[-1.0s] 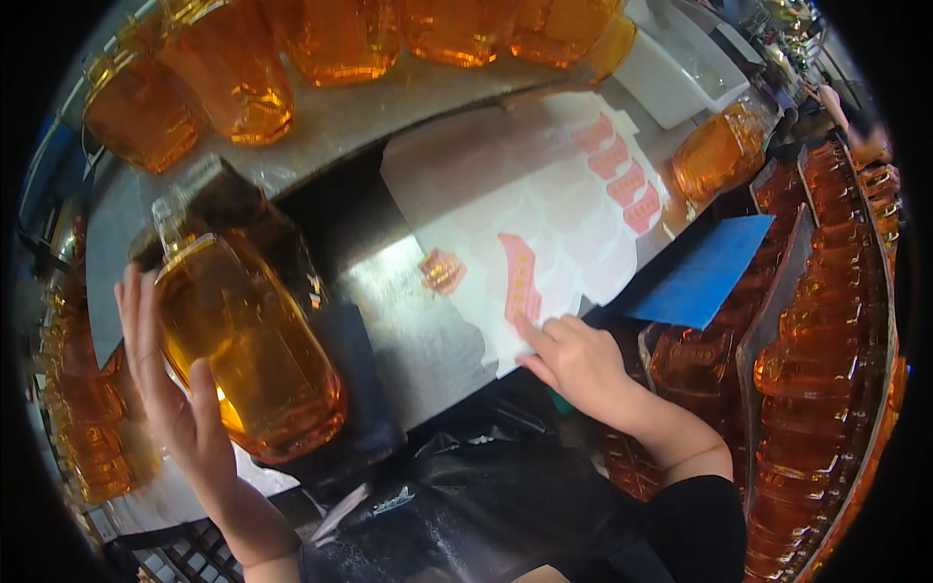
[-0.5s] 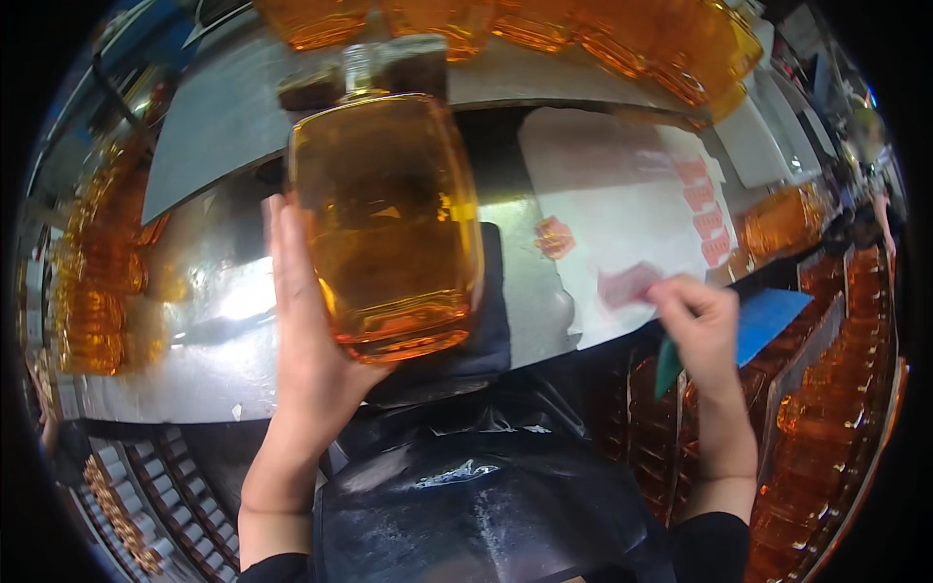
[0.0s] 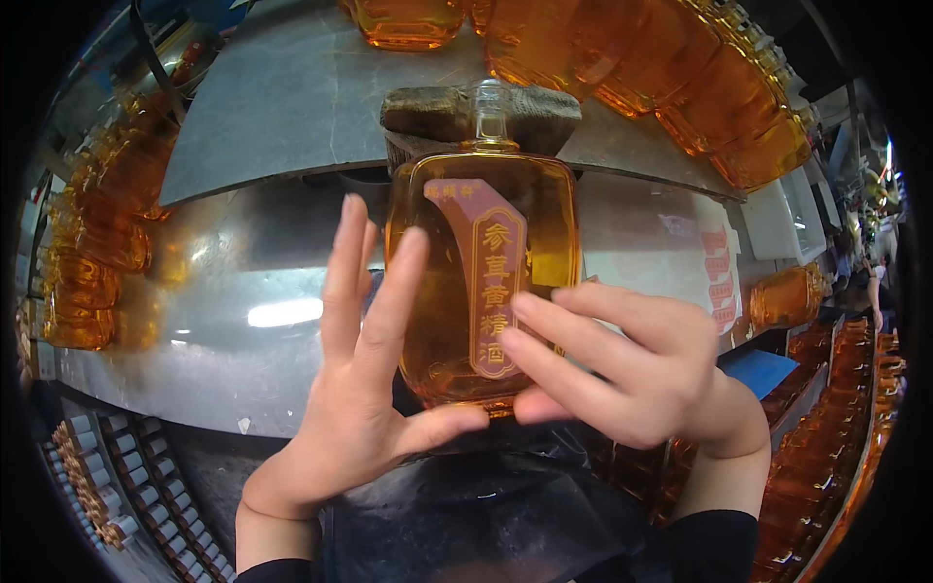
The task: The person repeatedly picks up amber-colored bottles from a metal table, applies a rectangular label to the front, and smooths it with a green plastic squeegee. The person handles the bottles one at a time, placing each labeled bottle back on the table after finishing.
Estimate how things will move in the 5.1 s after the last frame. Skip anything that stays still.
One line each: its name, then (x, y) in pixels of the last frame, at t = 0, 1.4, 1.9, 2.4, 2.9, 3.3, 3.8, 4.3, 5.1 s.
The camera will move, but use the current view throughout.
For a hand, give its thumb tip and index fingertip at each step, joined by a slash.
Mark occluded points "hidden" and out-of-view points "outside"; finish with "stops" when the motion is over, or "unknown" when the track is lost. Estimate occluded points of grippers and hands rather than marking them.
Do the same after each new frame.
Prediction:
amber glass bottle: (484, 277) (483, 272) (472, 286) (472, 286) (472, 286) (477, 288) outside outside outside
amber glass bottle: hidden hidden hidden hidden hidden hidden (55, 328) (82, 323) (501, 316)
pink label with gold characters: (725, 316) hidden hidden hidden hidden hidden hidden hidden (720, 291)
green plastic squeegee: hidden (538, 304) (502, 239) (413, 213) (556, 249) (645, 277) (797, 24) outside (719, 331)
left hand: (487, 403)/(420, 231) (499, 360)/(417, 162) (375, 340)/(342, 190) (319, 336)/(317, 193) (320, 314)/(323, 187) (384, 218)/(428, 187) (194, 306)/(197, 269) (88, 314)/(73, 340) (376, 260)/(378, 202)
right hand: (536, 374)/(535, 318) (567, 213)/(554, 140) (561, 271)/(547, 254) (496, 237)/(486, 213) (551, 413)/(500, 418) (631, 352)/(618, 289) unknown

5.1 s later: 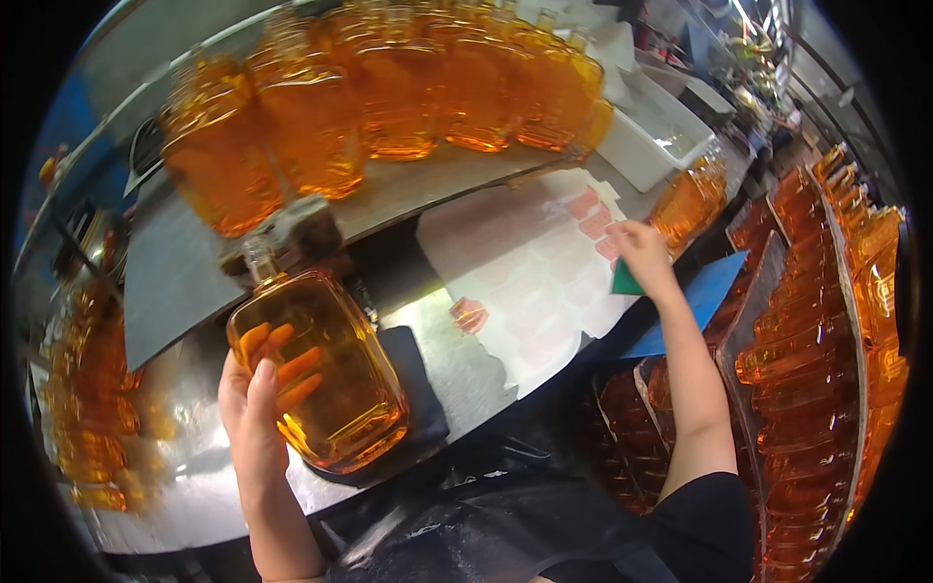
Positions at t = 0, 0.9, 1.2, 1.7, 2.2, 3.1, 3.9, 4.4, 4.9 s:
amber glass bottle: (318, 367) (326, 349) (302, 365) (263, 351) (266, 345) (285, 349) (283, 351) (293, 356) (293, 356)
pink label with gold characters: (609, 245) (529, 358) (475, 278) (328, 349) (319, 340) (329, 338) (316, 337) stops
green plastic squeegee: (627, 280) (570, 331) (512, 379) (453, 377) (402, 374) (407, 377) (237, 261) (375, 403) (251, 360)
left hand: (254, 363)/(255, 325) (371, 462)/(351, 419) (382, 423)/(248, 353) (355, 424)/(267, 331) (338, 390)/(270, 295) (351, 396)/(280, 300) (349, 409)/(240, 310) (226, 417)/(215, 337) (198, 404)/(210, 336)
right hand: (613, 230)/(608, 226) (548, 387)/(537, 369) (470, 324)/(455, 307) (380, 415)/(345, 365) (358, 380)/(307, 287) (364, 387)/(318, 292) (301, 272)/(264, 264) (387, 409)/(364, 411) (306, 404)/(276, 395)

